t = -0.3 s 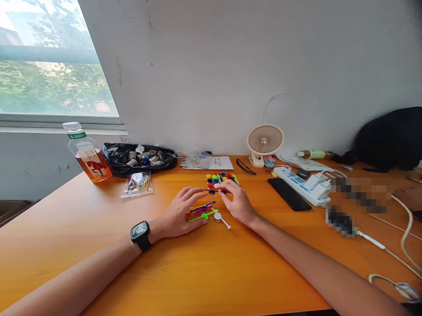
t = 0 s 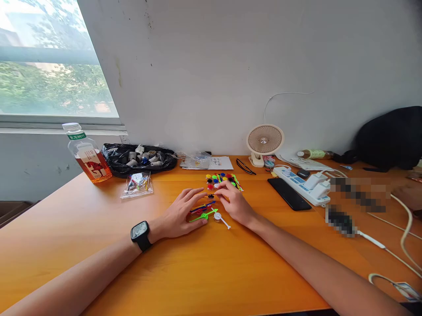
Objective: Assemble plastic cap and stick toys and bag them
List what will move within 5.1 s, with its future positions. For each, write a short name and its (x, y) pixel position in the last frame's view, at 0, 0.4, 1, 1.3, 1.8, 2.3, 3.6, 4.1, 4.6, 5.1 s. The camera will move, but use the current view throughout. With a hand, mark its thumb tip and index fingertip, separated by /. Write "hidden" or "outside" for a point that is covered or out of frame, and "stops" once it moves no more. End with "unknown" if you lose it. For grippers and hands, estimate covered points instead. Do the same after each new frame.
clear plastic zip bag: (197, 161) (197, 161) (197, 161) (197, 161) (197, 161) (197, 161) (196, 158) (200, 144) (197, 143) (197, 152)
black cap and stick toy: (211, 196) (209, 195) (210, 202) (206, 206) stops
left hand: (207, 221)/(211, 195) (206, 221)/(213, 199) (206, 221)/(213, 207) (201, 218)/(211, 204) (201, 217)/(209, 207) (206, 220)/(210, 211) (199, 203)/(203, 196) (190, 172)/(181, 157) (197, 141)/(194, 142) (191, 151)/(180, 154)
right hand: (219, 194)/(212, 197) (219, 195)/(211, 196) (217, 202)/(213, 204) (217, 202)/(212, 204) (212, 205)/(208, 201) (209, 218)/(206, 203) (188, 163)/(191, 164) (211, 142)/(210, 141) (214, 153)/(209, 142) (211, 156)/(211, 158)

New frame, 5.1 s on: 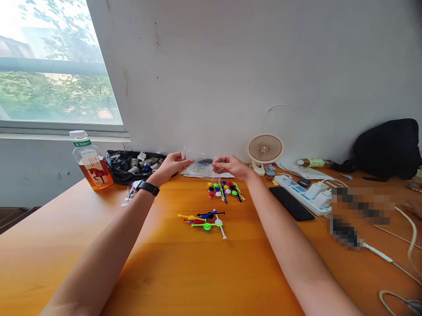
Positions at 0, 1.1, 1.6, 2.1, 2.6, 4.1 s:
clear plastic zip bag: (200, 161) (196, 165) (197, 157) (201, 159) (209, 153) (187, 187)
left hand: (195, 160)/(183, 163) (192, 157)/(189, 150) (188, 154)/(184, 146) (190, 155)/(189, 149) (193, 152)/(193, 151) (183, 169)/(197, 155)
right hand: (214, 165)/(214, 167) (199, 166)/(200, 150) (211, 151)/(213, 155) (215, 147)/(212, 155) (207, 166)/(205, 144) (208, 166)/(197, 151)

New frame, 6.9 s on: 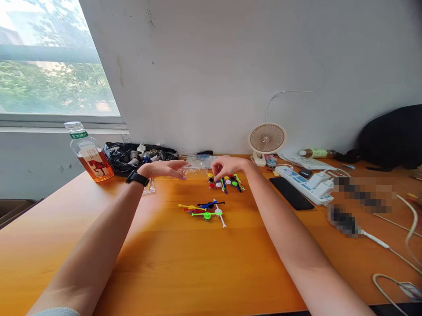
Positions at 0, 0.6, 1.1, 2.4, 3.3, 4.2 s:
blue cap and stick toy: (204, 205) (203, 205) (205, 168) (179, 168) (179, 168) hidden
black cap and stick toy: (210, 205) (210, 205) (210, 194) (210, 194) (215, 162) (196, 167)
left hand: (186, 178)/(191, 164) (183, 180)/(187, 164) (182, 179)/(184, 164) (189, 166)/(190, 164) (186, 165)/(191, 158) (194, 168)/(202, 160)
right hand: (215, 184)/(217, 177) (214, 209)/(214, 201) (213, 164)/(214, 165) (217, 207)/(218, 196) (215, 162)/(220, 161) (202, 164)/(201, 164)

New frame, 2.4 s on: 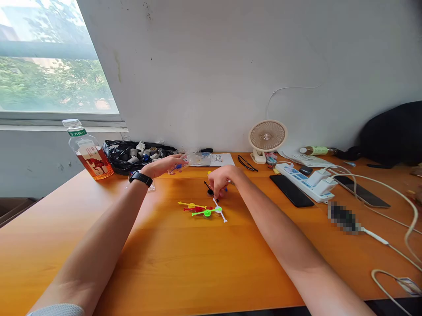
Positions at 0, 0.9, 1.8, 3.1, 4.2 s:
black cap and stick toy: (210, 191) (215, 159) (196, 164) hidden (190, 169)
white cap and stick toy: (218, 209) (218, 209) (218, 209) (213, 176) (196, 160)
left hand: (189, 163)/(190, 162) (186, 162)/(191, 156) (194, 165)/(202, 158) (188, 172)/(196, 159) (190, 167)/(201, 157)
right hand: (217, 204)/(218, 193) (215, 159)/(220, 159) (202, 161)/(201, 162) (212, 168)/(212, 164) (194, 158)/(195, 158)

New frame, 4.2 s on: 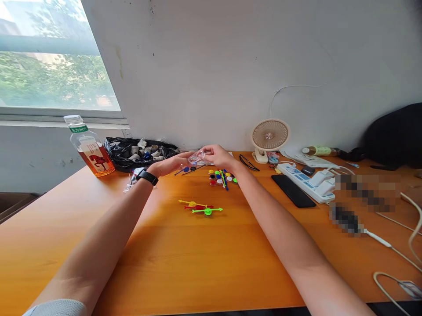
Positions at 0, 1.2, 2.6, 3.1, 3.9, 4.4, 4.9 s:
clear plastic zip bag: (192, 162) (184, 166) (180, 160) (190, 174) (198, 170) (201, 171) (202, 171)
blue cap and stick toy: (185, 169) hidden (178, 169) (184, 176) (190, 178) (194, 178) hidden
black cap and stick toy: (192, 168) (176, 178) hidden hidden hidden hidden hidden
white cap and stick toy: (198, 159) (184, 167) hidden hidden hidden hidden hidden
red cap and stick toy: (199, 207) (199, 207) (198, 204) (203, 159) (221, 148) (211, 153) (215, 165)
yellow cap and stick toy: (192, 204) (192, 204) (191, 203) (196, 155) (215, 152) (205, 162) (208, 170)
left hand: (191, 166)/(203, 156) (182, 172)/(188, 170) (189, 164)/(183, 162) (197, 172)/(196, 170) (205, 175)/(203, 172) (208, 176)/(207, 174) (208, 177)/(209, 173)
right hand: (195, 156)/(197, 157) (200, 165)/(201, 161) (203, 214)/(205, 202) (206, 161)/(209, 163) (221, 150)/(224, 151) (217, 151)/(215, 155) (220, 161)/(216, 163)

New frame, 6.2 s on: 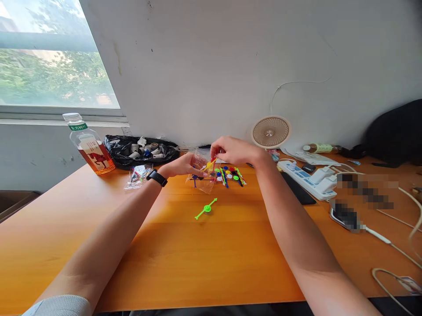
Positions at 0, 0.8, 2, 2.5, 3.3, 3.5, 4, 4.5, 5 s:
clear plastic zip bag: (204, 174) (203, 176) (199, 167) (193, 170) (189, 171) (190, 170) (188, 170) (190, 170) (193, 172)
blue cap and stick toy: (195, 178) (195, 178) (193, 170) (189, 176) (186, 177) (187, 176) (184, 174) (185, 175) (188, 175)
black cap and stick toy: hidden (200, 180) (198, 176) (194, 184) (190, 185) (190, 184) (189, 182) (190, 182) (192, 183)
green cap and stick toy: (208, 208) (208, 208) (208, 208) (208, 208) (208, 209) (207, 206) (192, 145) (187, 161) (192, 171)
red cap and stick toy: (215, 156) (211, 162) (204, 160) (199, 171) stops
yellow cap and stick toy: (209, 165) (210, 170) (202, 166) (199, 176) hidden hidden hidden hidden hidden
left hand: (208, 176)/(209, 172) (208, 177)/(210, 170) (200, 156)/(203, 156) (193, 154)/(197, 149) (189, 153)/(188, 154) (187, 152)/(190, 151) (181, 153)/(185, 157) (185, 152)/(191, 154) (188, 160)/(184, 163)
right hand: (220, 161)/(213, 162) (219, 158)/(212, 161) (211, 156)/(208, 158) (206, 162)/(204, 163) (211, 221)/(205, 210) (206, 219)/(205, 207) (190, 140)/(193, 147) (186, 153)/(190, 161) (192, 163)/(196, 162)

